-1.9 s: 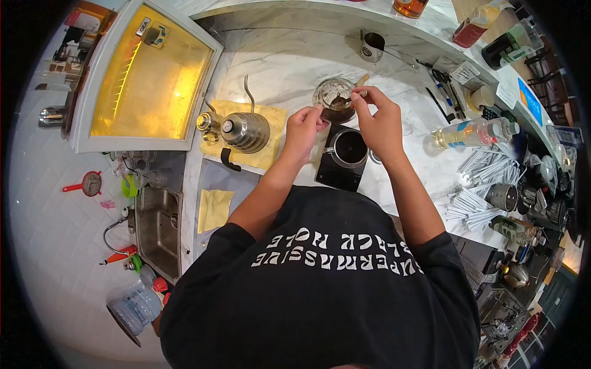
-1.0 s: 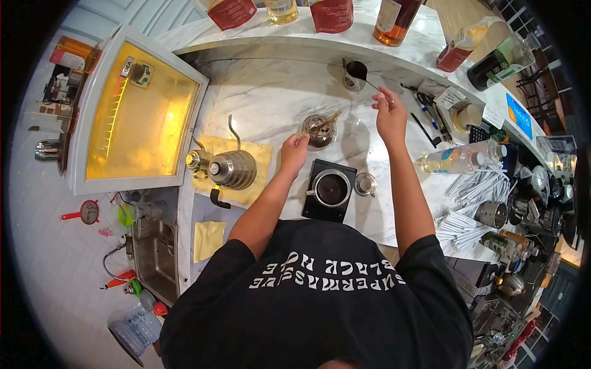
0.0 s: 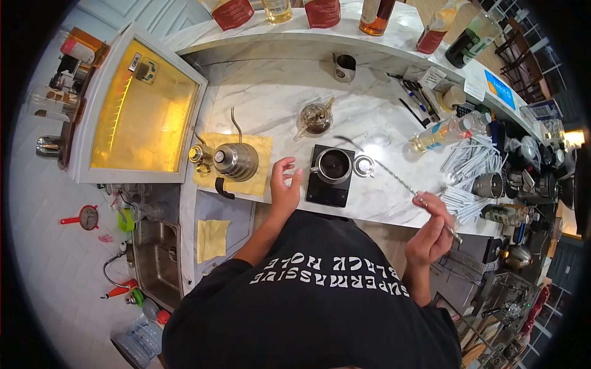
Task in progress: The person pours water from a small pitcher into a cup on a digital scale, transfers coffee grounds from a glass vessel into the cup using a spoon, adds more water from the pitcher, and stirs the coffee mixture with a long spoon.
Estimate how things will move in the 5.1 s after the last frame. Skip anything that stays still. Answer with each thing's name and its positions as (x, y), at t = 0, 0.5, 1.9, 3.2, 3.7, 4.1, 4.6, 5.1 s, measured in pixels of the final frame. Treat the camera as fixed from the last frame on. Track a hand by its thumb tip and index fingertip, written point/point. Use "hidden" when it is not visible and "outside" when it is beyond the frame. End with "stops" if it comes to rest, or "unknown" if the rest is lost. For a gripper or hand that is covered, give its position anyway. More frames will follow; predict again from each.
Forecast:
long metal bar spoon: (403, 183) (366, 199) (354, 193) (352, 195) (351, 187) (356, 190) (349, 189) (350, 198)
left hand: (299, 170)/(293, 159) (313, 172)/(312, 167) stops
right hand: (439, 217)/(428, 201) (379, 213)/(373, 207) (367, 210)/(361, 206) (363, 207)/(358, 204) (362, 201)/(357, 199) (368, 204)/(363, 200) (358, 201)/(353, 199) (362, 209)/(356, 207)

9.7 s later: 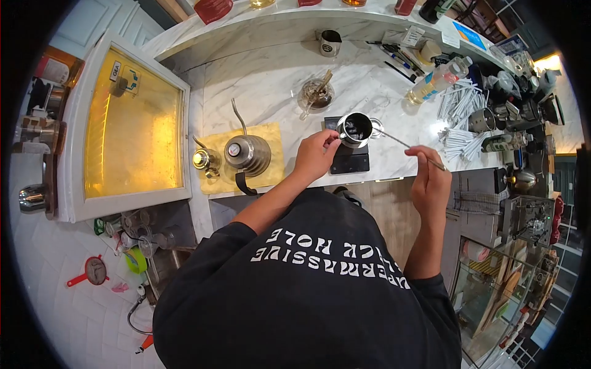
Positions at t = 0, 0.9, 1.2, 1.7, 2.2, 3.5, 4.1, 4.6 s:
long metal bar spoon: (401, 142) (400, 139) (399, 140) (406, 145) (419, 136) (376, 41) (354, 44) (354, 44)
left hand: (339, 142)/(336, 137) (339, 143)/(336, 136) (338, 143)/(336, 136) (338, 144)/(336, 136) (340, 143)/(334, 133) (335, 146)/(307, 138) (341, 143)/(315, 133) (308, 131)/(300, 125)
right hand: (416, 155)/(411, 151) (416, 151)/(410, 147) (414, 150)/(409, 148) (422, 151)/(417, 151) (435, 140)/(429, 140) (388, 39)/(379, 39) (363, 45)/(361, 40) (368, 99)/(365, 96)

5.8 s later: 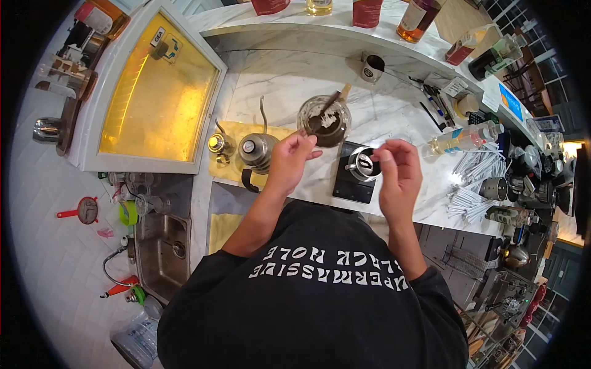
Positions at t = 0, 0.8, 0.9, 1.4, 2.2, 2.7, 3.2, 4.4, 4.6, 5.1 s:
glass teapot with coffee grounds: (324, 119) (323, 156) (325, 157) (323, 162) (315, 172) (314, 165) (316, 161) (345, 164) (358, 162) (343, 165)
short dark spoon: (330, 102) (335, 166) (337, 169) (333, 177) (322, 195) (320, 188) (324, 183) (361, 187) (389, 189) (425, 171)
left hand: (312, 136)/(309, 151) (304, 184)/(295, 190) (304, 186)/(296, 192) (303, 189)/(291, 198) (295, 198)/(281, 207) (293, 193)/(278, 202) (294, 189)/(281, 197) (322, 192)/(305, 201) (336, 191)/(321, 202) (331, 188)/(325, 201)
right hand: (381, 152)/(386, 142) (339, 177)/(340, 164) (343, 179)/(343, 168) (338, 186)/(337, 181) (328, 204)/(325, 199) (325, 198)/(323, 192) (330, 190)/(328, 183) (369, 194)/(369, 187) (398, 195)/(399, 186) (447, 182)/(441, 171)

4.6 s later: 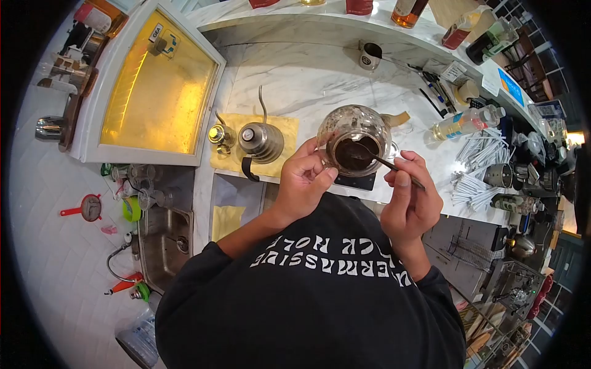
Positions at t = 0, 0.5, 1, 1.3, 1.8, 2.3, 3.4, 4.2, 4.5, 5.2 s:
glass teapot with coffee grounds: (355, 139) (340, 147) (337, 149) (360, 147) (376, 142) (370, 135) (362, 140) (364, 145) (366, 143) (349, 143)
short dark spoon: (388, 164) (427, 151) (399, 148) (407, 163) (401, 158) (424, 150) (405, 155) (399, 158) (432, 149) (406, 145)
left hand: (333, 170)/(319, 183) (330, 171)/(324, 185) (327, 175)/(325, 190) (352, 177)/(343, 190) (369, 172)/(357, 185) (365, 166)/(355, 178) (357, 170)/(354, 177) (359, 175)/(352, 182) (360, 173)/(352, 181) (343, 170)/(338, 180)
right hand: (397, 169)/(397, 159) (448, 160)/(442, 149) (406, 156)/(405, 148) (419, 170)/(419, 165) (408, 164)/(409, 156) (440, 153)/(436, 144) (414, 159)/(414, 153) (406, 161)/(406, 155) (457, 152)/(447, 143) (414, 149)/(412, 141)

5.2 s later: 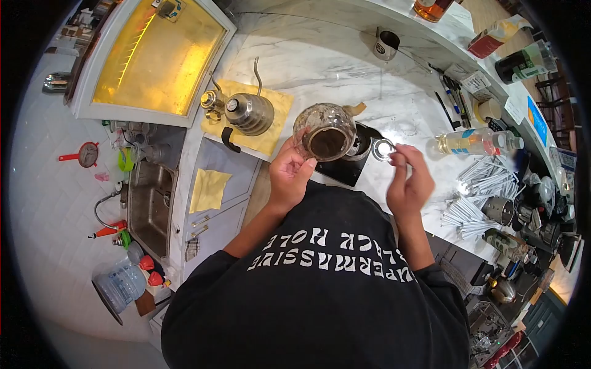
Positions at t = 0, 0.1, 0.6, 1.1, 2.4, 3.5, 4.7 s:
glass teapot with coffee grounds: (325, 132) (328, 134) (338, 136) (339, 138) (333, 131) (325, 126) (340, 141)
short dark spoon: (388, 148) (412, 155) (354, 159) (354, 163) (370, 161) (404, 152) (352, 165)
left hand: (312, 160)/(304, 168) (315, 162)/(305, 170) (324, 167)/(313, 171) (324, 168)/(314, 171) (319, 160)/(313, 165) (315, 154)/(310, 159) (326, 172)/(316, 176)
right hand: (396, 155)/(396, 145) (418, 167)/(417, 157) (364, 173)/(363, 163) (365, 171)/(364, 160) (380, 170)/(377, 162) (426, 161)/(418, 147) (360, 178)/(358, 169)

